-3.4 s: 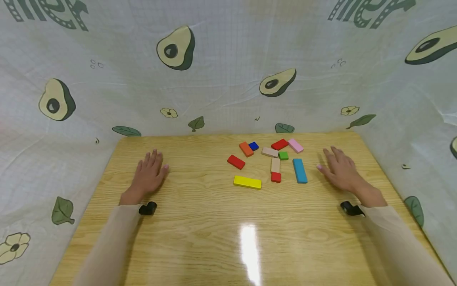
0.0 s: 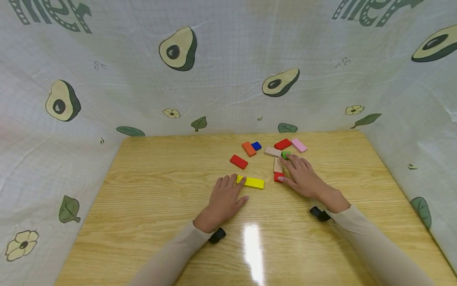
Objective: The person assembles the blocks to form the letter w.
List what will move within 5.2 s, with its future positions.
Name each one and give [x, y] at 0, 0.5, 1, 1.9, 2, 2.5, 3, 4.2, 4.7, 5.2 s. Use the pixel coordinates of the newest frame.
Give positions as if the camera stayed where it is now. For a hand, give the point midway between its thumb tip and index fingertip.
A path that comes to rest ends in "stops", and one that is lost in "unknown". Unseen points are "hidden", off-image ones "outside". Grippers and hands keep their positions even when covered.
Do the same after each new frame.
long yellow block: [251, 182] [254, 186] [253, 188] [244, 190] [240, 190] [217, 188] [201, 187] [186, 186] stops
plain wooden rectangular block: [278, 164] [278, 164] [278, 164] [277, 166] [277, 166] [277, 166] [277, 166] [277, 167] [275, 165] [263, 164]
left hand: [249, 190] [254, 191] [256, 194] [246, 194] [242, 194] [220, 192] [203, 190] [187, 188] stops
right hand: [283, 170] [281, 171] [280, 168] [280, 167] [280, 166] [281, 166] [281, 167] [279, 168] [278, 166] [264, 166]

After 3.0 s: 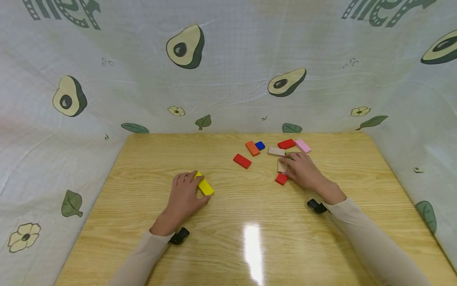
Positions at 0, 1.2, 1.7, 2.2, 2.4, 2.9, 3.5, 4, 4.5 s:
long yellow block: [205, 185] [190, 184] stops
plain wooden rectangular block: [281, 166] [281, 167] [279, 165] [267, 163] [260, 163] [239, 164] [217, 164] [202, 164] [194, 163]
left hand: [207, 189] [190, 186] stops
right hand: [285, 167] [283, 168] [282, 166] [269, 166] [261, 166] [239, 167] [216, 166] [200, 166] [192, 164]

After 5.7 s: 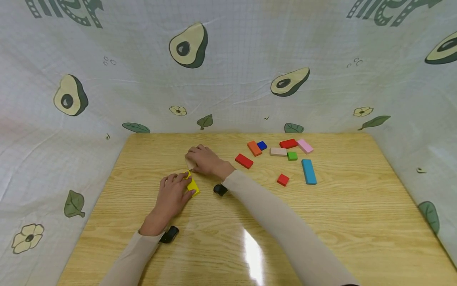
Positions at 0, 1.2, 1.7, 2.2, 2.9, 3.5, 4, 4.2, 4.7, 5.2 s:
left hand: [193, 187] [193, 187] [193, 187] [193, 187] [191, 183] [185, 179] [186, 179] unknown
right hand: [187, 164] [183, 164] [182, 165] [188, 163] [215, 169] [252, 171] [277, 172] [281, 175] [284, 180] [284, 182]

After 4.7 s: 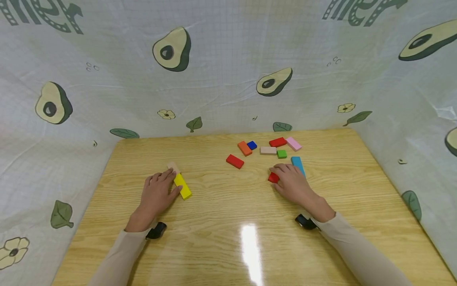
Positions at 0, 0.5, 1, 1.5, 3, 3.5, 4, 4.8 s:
small red square block: [273, 178] [273, 178] [273, 177] [268, 178] [222, 194] [213, 195] [207, 195] [200, 194]
right hand: [273, 178] [273, 180] [273, 180] [268, 180] [220, 196] [212, 197] [205, 197] [197, 196]

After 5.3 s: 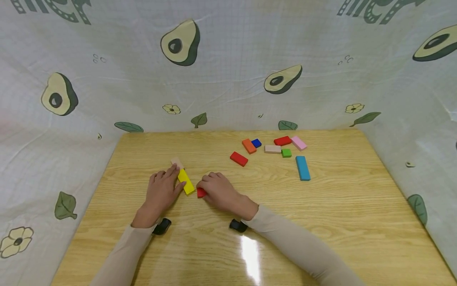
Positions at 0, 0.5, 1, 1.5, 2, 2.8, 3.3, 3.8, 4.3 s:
red rectangular block: [239, 159] [239, 159] [239, 159] [239, 159] [237, 161] [234, 164] [222, 175] [212, 178] [210, 179]
right hand: [199, 194] [197, 195] [202, 189] [230, 166] [238, 165] [234, 165] [221, 176] [212, 179] [209, 181]

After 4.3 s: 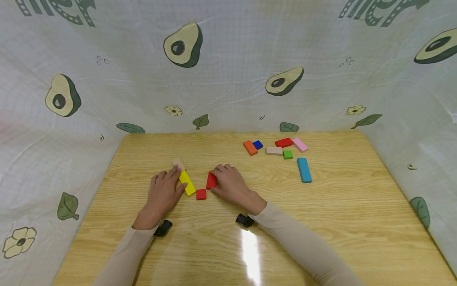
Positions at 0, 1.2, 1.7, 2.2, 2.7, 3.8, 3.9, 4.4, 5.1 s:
orange rectangular block: [251, 147] [251, 147] [251, 147] [249, 148] [246, 149] [231, 157] [228, 158] [217, 161] [214, 162]
right hand: [210, 182] [229, 168] [249, 160] [248, 161] [250, 150] [231, 158] [228, 159] [216, 163] [213, 162]

